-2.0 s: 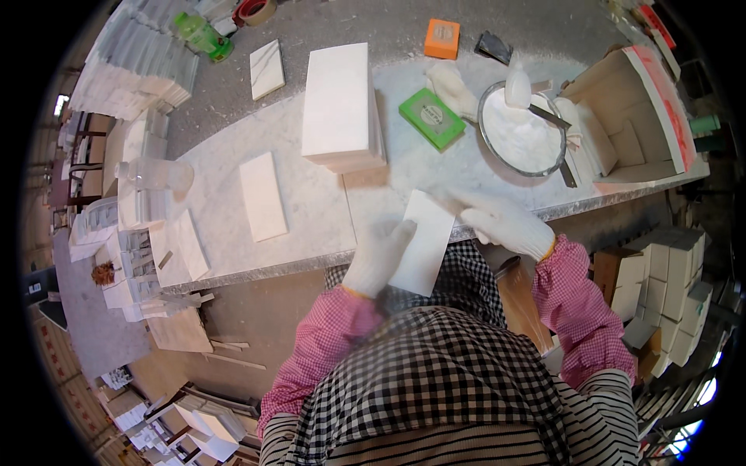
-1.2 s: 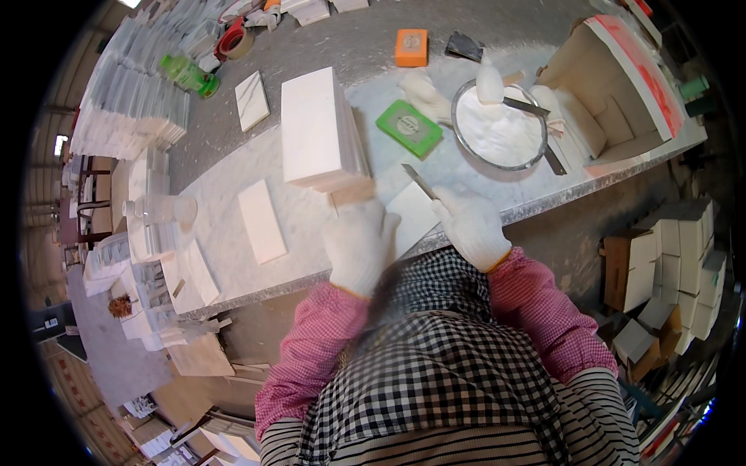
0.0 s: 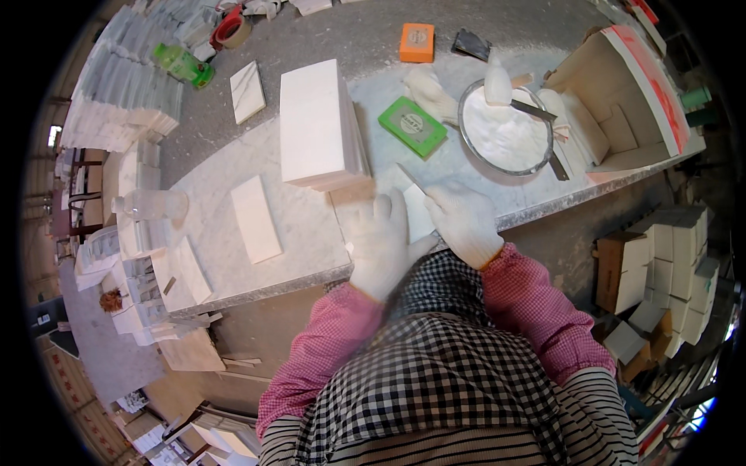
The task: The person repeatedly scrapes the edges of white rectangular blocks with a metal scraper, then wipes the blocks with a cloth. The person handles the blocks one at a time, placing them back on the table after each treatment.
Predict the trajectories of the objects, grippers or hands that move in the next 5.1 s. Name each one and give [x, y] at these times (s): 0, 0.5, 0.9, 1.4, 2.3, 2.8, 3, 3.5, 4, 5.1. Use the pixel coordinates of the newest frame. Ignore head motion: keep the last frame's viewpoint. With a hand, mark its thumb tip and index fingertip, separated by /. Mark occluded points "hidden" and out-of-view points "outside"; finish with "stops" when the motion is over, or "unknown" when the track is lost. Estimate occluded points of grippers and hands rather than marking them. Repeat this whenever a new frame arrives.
white rectangular marble tile: [394, 225] [394, 223] [397, 224] [399, 237] [411, 242] [415, 245] [415, 244] [408, 239] [405, 237] [395, 235]
flat metal scraper blade: [414, 182] [416, 183] [417, 175] [407, 177] [391, 189] [400, 194] [402, 194] [407, 186] [391, 190] [404, 195]
left hand: [430, 237]/[397, 200] [430, 243]/[395, 198] [424, 243]/[396, 195] [419, 262]/[391, 194] [425, 265]/[402, 211] [431, 265]/[408, 215] [428, 266]/[407, 212] [422, 264]/[395, 199] [421, 264]/[396, 210] [413, 264]/[386, 198]
right hand: [431, 202]/[432, 199] [435, 203]/[438, 200] [436, 188]/[439, 191] [440, 201]/[431, 198] [428, 208]/[425, 205] [435, 214]/[434, 216] [438, 213]/[433, 216] [442, 203]/[437, 212] [425, 207]/[423, 215] [439, 210]/[434, 222]

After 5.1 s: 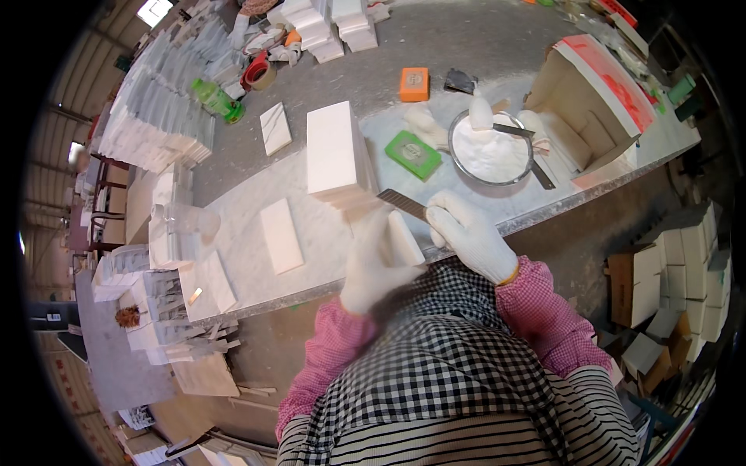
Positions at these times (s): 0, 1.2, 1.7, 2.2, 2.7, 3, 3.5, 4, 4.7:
white rectangular marble tile: [401, 243] [393, 263] [393, 268] [397, 275] [398, 281] [395, 286] [403, 260] [400, 260] [401, 279]
flat metal scraper blade: [404, 204] [417, 198] [409, 213] [382, 207] [383, 220] [385, 235] [418, 199] [420, 205] [411, 229]
left hand: [417, 269]/[392, 212] [370, 261]/[403, 222] [358, 234]/[397, 236] [370, 237]/[408, 236] [372, 240]/[405, 242] [362, 239]/[396, 249] [383, 233]/[398, 232] [385, 238]/[395, 231] [402, 258]/[404, 251]
right hand: [432, 215]/[430, 226] [442, 215]/[430, 211] [431, 221]/[421, 225] [407, 218]/[398, 227] [406, 229]/[407, 241] [410, 241]/[410, 250] [435, 215]/[434, 214] [436, 221]/[428, 225] [438, 222]/[436, 217]

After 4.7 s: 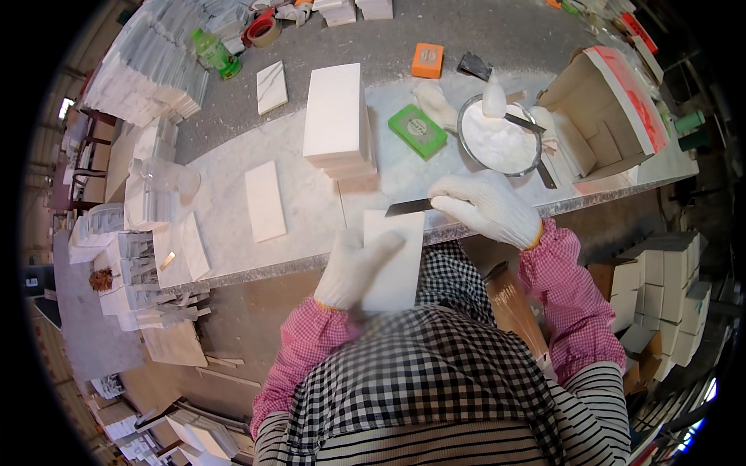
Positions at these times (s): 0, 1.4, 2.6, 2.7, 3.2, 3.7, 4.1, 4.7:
white rectangular marble tile: [392, 260] [376, 247] [364, 241] [354, 232] [382, 213] stops
flat metal scraper blade: [410, 207] [420, 189] [402, 206] [405, 204] [426, 203] [420, 204] stops
left hand: [396, 237]/[397, 230] [383, 247]/[387, 230] [378, 250]/[367, 233] [371, 241]/[360, 223] [404, 215]/[389, 184] [395, 215]/[419, 187] stops
right hand: [441, 204]/[438, 198] [446, 208]/[436, 200] [430, 218]/[426, 213] [430, 217]/[428, 211] [441, 221]/[438, 208] [433, 226]/[433, 225] [432, 223]/[431, 220] [432, 223]/[433, 227]

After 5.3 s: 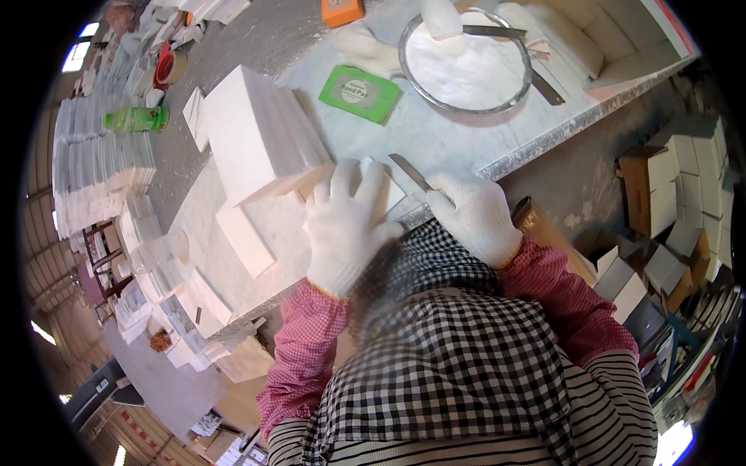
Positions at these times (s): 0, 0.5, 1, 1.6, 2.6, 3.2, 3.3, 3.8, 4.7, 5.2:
white rectangular marble tile: [359, 204] [358, 206] [382, 248] [391, 261] [397, 264] [373, 243] [364, 222] [365, 205] [387, 196] [389, 189]
flat metal scraper blade: [410, 172] [387, 169] [361, 191] [369, 211] [371, 217] [433, 176] [447, 164] [424, 170] [438, 152] [429, 156]
left hand: [386, 221]/[374, 162] [381, 233]/[341, 172] [333, 227]/[375, 205] [337, 244]/[384, 215] [346, 244]/[390, 223] [389, 245]/[387, 212] [384, 235]/[358, 191] [374, 215]/[369, 183] [388, 190]/[388, 172] [400, 181]/[398, 146]
right hand: [434, 194]/[434, 187] [414, 192]/[411, 200] [401, 203]/[387, 181] [400, 233]/[383, 190] [407, 243]/[384, 200] [454, 218]/[434, 170] [463, 206]/[450, 161] [449, 192]/[448, 180] [471, 164]/[471, 157] [461, 158]/[459, 152]

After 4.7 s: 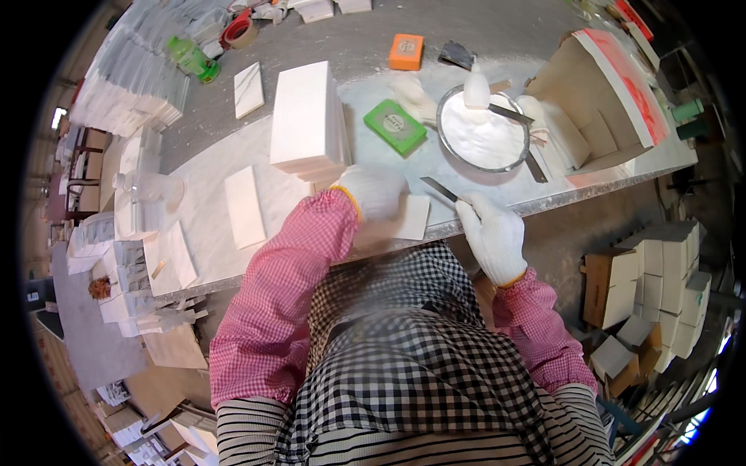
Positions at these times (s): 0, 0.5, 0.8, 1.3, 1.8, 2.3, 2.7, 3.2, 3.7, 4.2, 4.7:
flat metal scraper blade: [441, 190] [432, 193] [427, 193] stops
left hand: [389, 210]/[392, 198] [400, 207]/[409, 179] [404, 212]/[414, 180] [405, 212]/[413, 184] [404, 213]/[410, 184] stops
right hand: [463, 206]/[464, 201] [456, 202]/[455, 196] [452, 201]/[449, 195] [448, 202]/[451, 200] [451, 199]/[444, 194] [443, 200]/[441, 193] [448, 198]/[448, 197] stops

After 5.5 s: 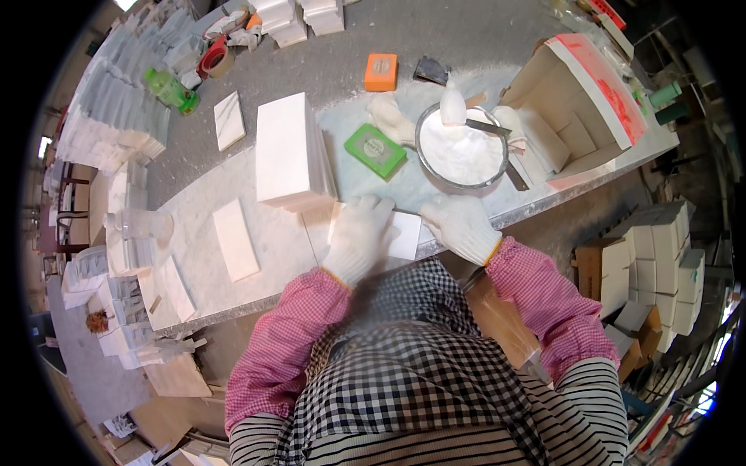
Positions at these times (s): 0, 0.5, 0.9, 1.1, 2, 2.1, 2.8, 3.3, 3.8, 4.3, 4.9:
white rectangular marble tile: [375, 231] [370, 233] [368, 246] [365, 247] [364, 249] [364, 249] [364, 250] [360, 259] [363, 269] [363, 271] [368, 262]
flat metal scraper blade: [407, 212] [438, 198] [424, 206] [412, 221] [393, 248] [395, 248] [397, 255] [427, 232] [403, 270] [398, 277] [435, 246]
left hand: [391, 232]/[391, 205] [386, 250]/[376, 216] [385, 256]/[378, 231] [382, 255]/[374, 237] [376, 254]/[373, 224] [376, 254]/[372, 224] [376, 252]/[372, 225] [372, 266]/[374, 242] [371, 278]/[369, 262] [370, 270]/[369, 259] [384, 272]/[366, 232]
right hand: [430, 218]/[428, 215] [450, 218]/[451, 215] [441, 227]/[437, 221] [436, 236]/[430, 238] [421, 253]/[425, 249] [423, 253]/[426, 249] [428, 256]/[429, 255] [448, 245]/[447, 254] [420, 283]/[421, 293] [418, 287]/[422, 301] [443, 263]/[434, 253]

